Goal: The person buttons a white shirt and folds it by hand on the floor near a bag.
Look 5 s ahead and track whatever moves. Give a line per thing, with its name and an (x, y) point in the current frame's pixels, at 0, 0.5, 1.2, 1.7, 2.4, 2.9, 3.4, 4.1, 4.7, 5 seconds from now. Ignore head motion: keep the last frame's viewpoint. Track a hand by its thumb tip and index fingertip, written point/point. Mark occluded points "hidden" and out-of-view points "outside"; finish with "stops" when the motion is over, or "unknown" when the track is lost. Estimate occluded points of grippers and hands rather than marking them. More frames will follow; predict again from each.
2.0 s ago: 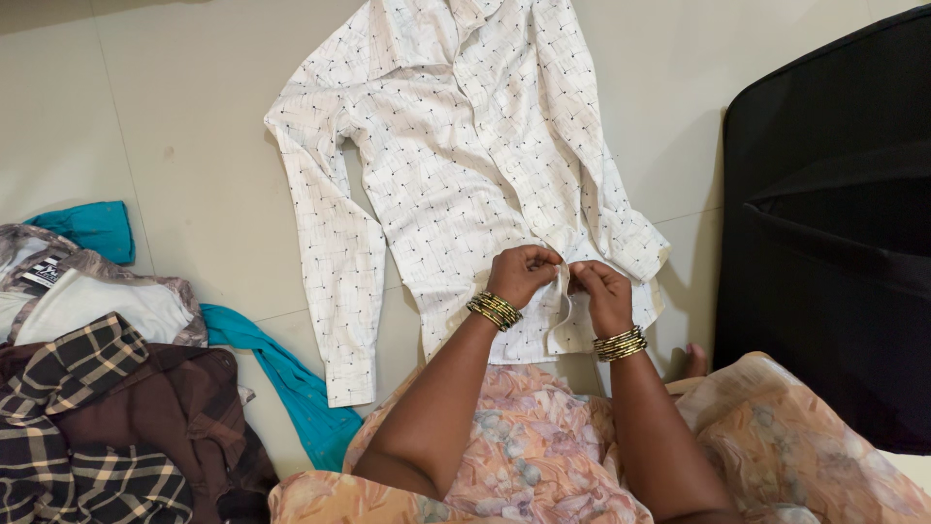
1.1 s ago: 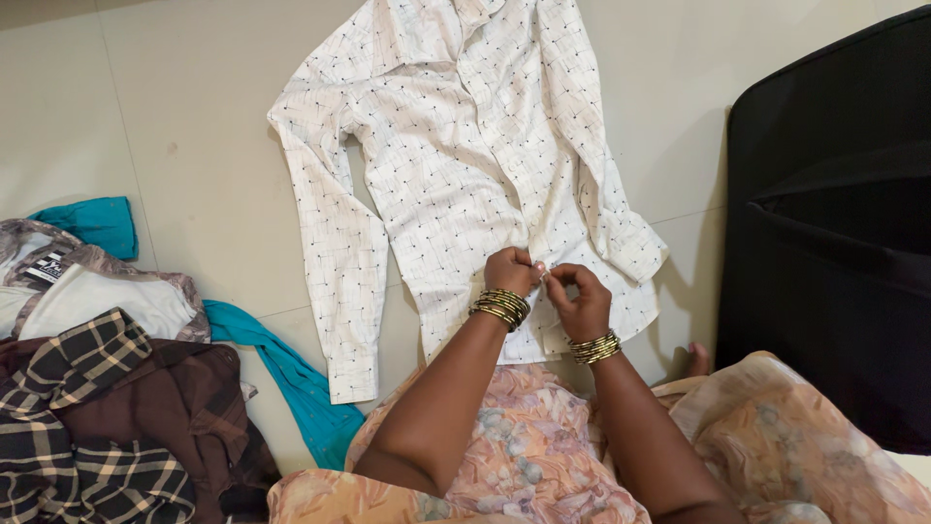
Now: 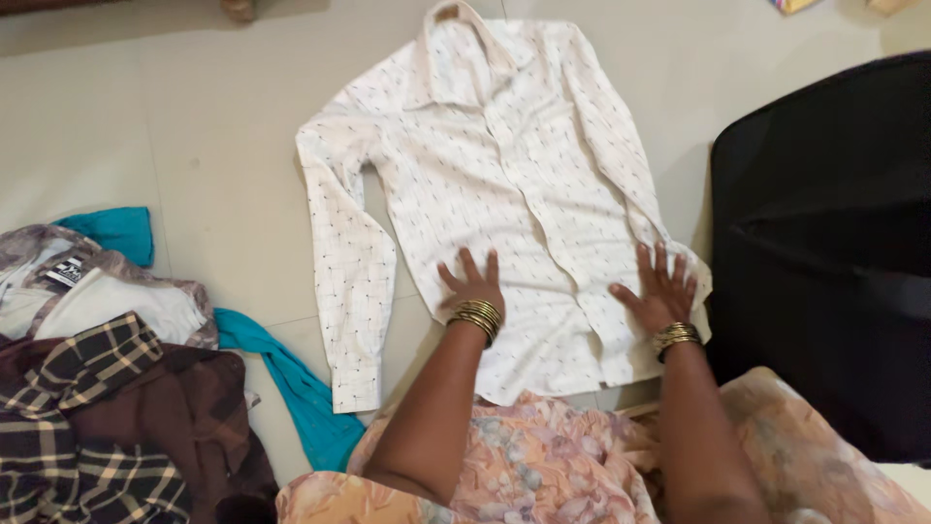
white patterned long-sleeve shirt: (509, 211) (507, 217) (518, 257) (519, 284) (514, 286) (510, 295) (505, 296) (512, 296) stops
left hand: (487, 308)/(489, 246) (497, 297)/(487, 237) (517, 277)/(503, 249) (508, 293)/(486, 282) (482, 247)/(484, 229) (492, 241)/(486, 238) (505, 240)/(498, 253) (516, 247)/(512, 241) stops
right hand: (609, 290)/(643, 246) (550, 291)/(571, 236) (549, 302)/(559, 267) (546, 355)/(542, 322) (555, 221)/(555, 222) (554, 232)/(556, 225) (516, 261)/(516, 255) (529, 255)/(528, 247) (527, 259)/(527, 249) (534, 252)/(528, 247)

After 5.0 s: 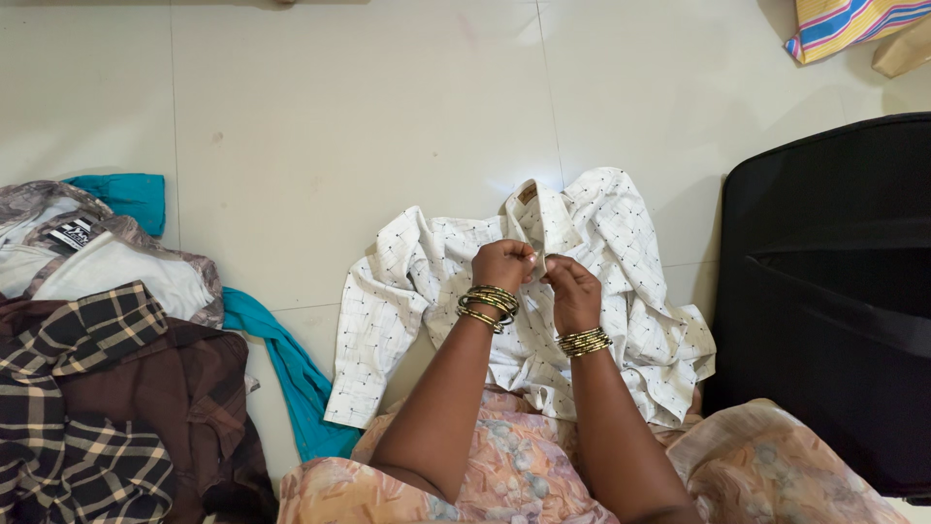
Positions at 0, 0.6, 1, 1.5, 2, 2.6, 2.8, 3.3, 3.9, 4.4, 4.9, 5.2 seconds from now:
white patterned long-sleeve shirt: (531, 306) (532, 306) (533, 307) (533, 306) (534, 306) (530, 308) (529, 309) (524, 307) (541, 317) (621, 386) outside (645, 135)
left hand: (535, 257)/(533, 255) (544, 261)/(532, 259) (533, 252)/(527, 252) (537, 252)/(531, 252) (535, 251)/(526, 234) (541, 257)/(528, 237) (542, 256)/(531, 239) (450, 233)/(434, 204) (415, 220)/(405, 217) (260, 256)/(237, 233) outside outside
right hand: (554, 265)/(548, 261) (541, 271)/(542, 266) (540, 271)/(543, 264) (551, 268)/(552, 265) (548, 269)/(548, 265) (560, 264)/(556, 267) (559, 264)/(553, 266) (620, 205)/(641, 179) (682, 257)/(691, 252) outside (864, 432)/(867, 372) outside

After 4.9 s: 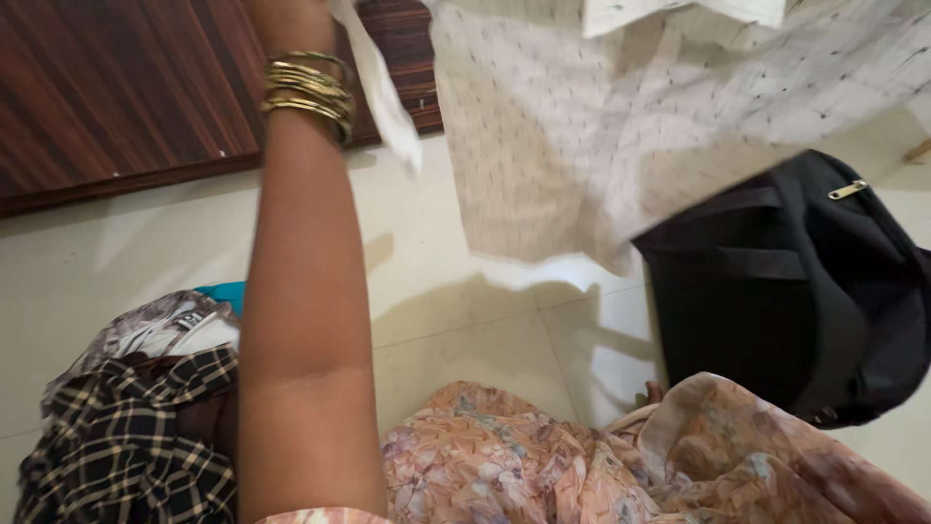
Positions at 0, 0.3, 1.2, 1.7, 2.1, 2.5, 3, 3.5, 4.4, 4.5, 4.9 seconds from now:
white patterned long-sleeve shirt: (596, 109) (484, 180) (463, 258) (454, 250) (460, 251) (455, 247) (455, 247) (463, 251) (455, 264) stops
left hand: (329, 0)/outside (231, 85)/(231, 74) (374, 335)/(367, 295) (448, 344)/(399, 304) (449, 342)/(401, 306) (448, 353)/(397, 306) (445, 355)/(395, 306) (402, 370)/(394, 346) (378, 360)/(368, 369) stops
right hand: (641, 304)/(630, 270) (584, 395)/(557, 367) (573, 369)/(562, 334) (593, 262)/(606, 248) (604, 270)/(612, 264) (477, 300)/(490, 270) (586, 295)/(598, 287) (608, 379)/(602, 358) (528, 336)/(526, 315) (534, 337)/(535, 318) (541, 253)/(559, 252)

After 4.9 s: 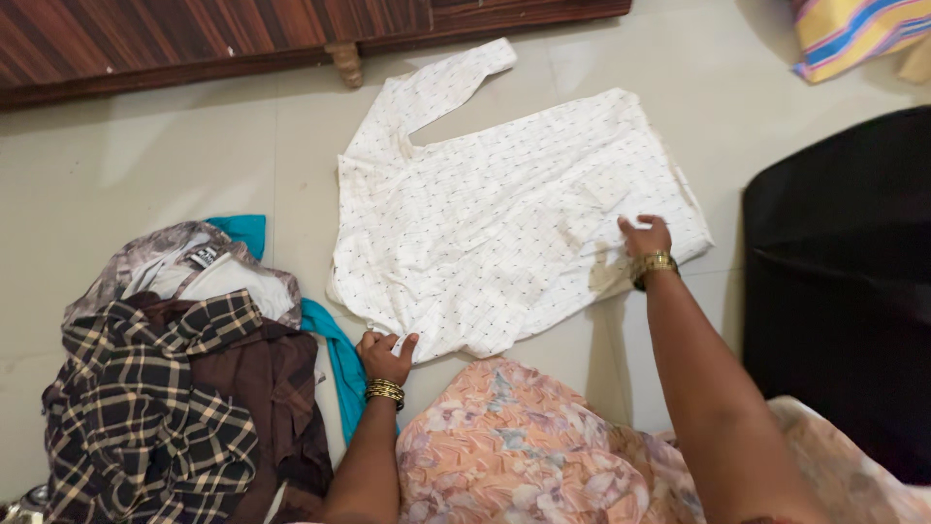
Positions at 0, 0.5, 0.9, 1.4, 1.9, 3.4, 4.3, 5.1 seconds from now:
white patterned long-sleeve shirt: (509, 226) (511, 233) (524, 241) (524, 241) (524, 241) (524, 241) (514, 247) (534, 241)
left hand: (417, 339)/(398, 341) (420, 344)/(400, 341) (423, 347)/(404, 317) (439, 358)/(409, 315) (439, 358)/(411, 311) (447, 339)/(444, 309) (455, 351)/(450, 316) (450, 343)/(456, 317)
right hand: (617, 224)/(640, 223) (623, 225)/(649, 213) (492, 325)/(498, 285) (530, 256)/(543, 231) (586, 227)/(602, 194) (568, 280)/(567, 252) (669, 223)/(689, 214) (539, 311)/(537, 286)

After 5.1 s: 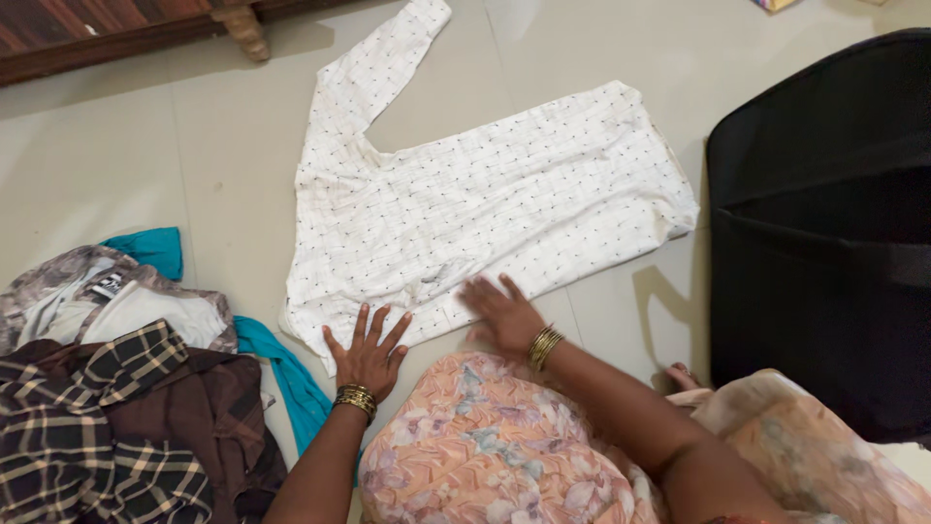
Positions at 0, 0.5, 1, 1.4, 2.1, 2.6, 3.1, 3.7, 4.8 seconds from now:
white patterned long-sleeve shirt: (477, 218) (477, 218) (477, 218) (477, 218) (477, 218) (488, 226) (471, 256) stops
left hand: (403, 346)/(407, 317) (404, 345)/(406, 315) (403, 349)/(404, 317) (372, 374)/(364, 349) outside/(334, 500) outside/(342, 499) outside/(337, 501) outside/(333, 508) outside/(318, 517)
right hand: (497, 297)/(493, 270) (605, 218)/(632, 184) (550, 270)/(566, 230) (562, 307)/(567, 262) (428, 284)/(439, 263) (432, 259)/(444, 254) (473, 277)/(484, 260) (538, 385)/(548, 375) (386, 394)/(407, 344)

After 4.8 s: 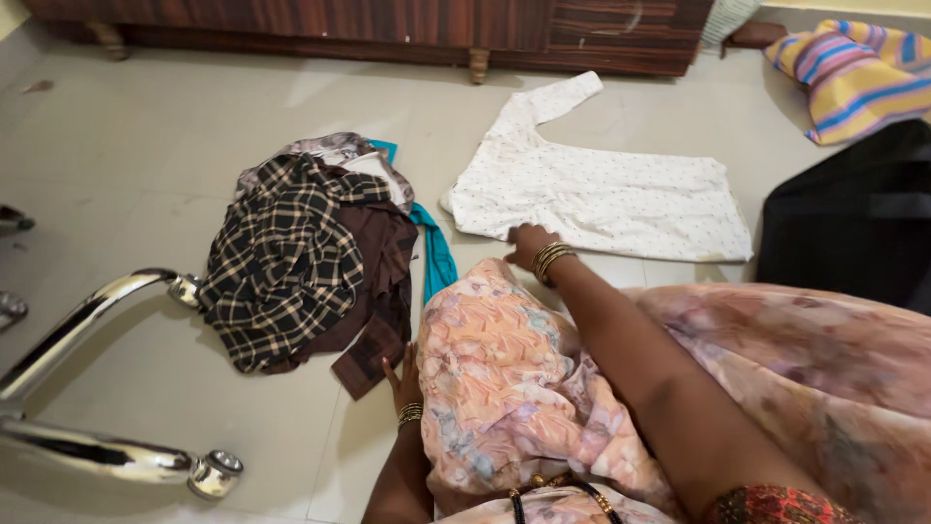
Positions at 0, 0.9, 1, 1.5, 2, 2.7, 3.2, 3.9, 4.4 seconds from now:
white patterned long-sleeve shirt: (589, 196) (589, 196) (589, 196) (586, 189) (581, 214) (580, 227) (578, 206) (597, 220) (600, 206)
left hand: (417, 369)/(417, 341) (418, 362)/(411, 339) (421, 360)/(411, 337) (424, 354)/(415, 328) (465, 209)/(461, 195) (473, 225)/(469, 205) (478, 227)/(474, 205) (501, 194)/(488, 209) (502, 197)/(514, 231)
right hand: (504, 262)/(523, 244) (571, 313)/(568, 311) (580, 310)/(579, 309) (588, 263)/(586, 239) (603, 275)/(604, 273) (523, 115)/(534, 126) (700, 120)/(670, 121) (655, 217)/(682, 202) (706, 169)/(717, 161)

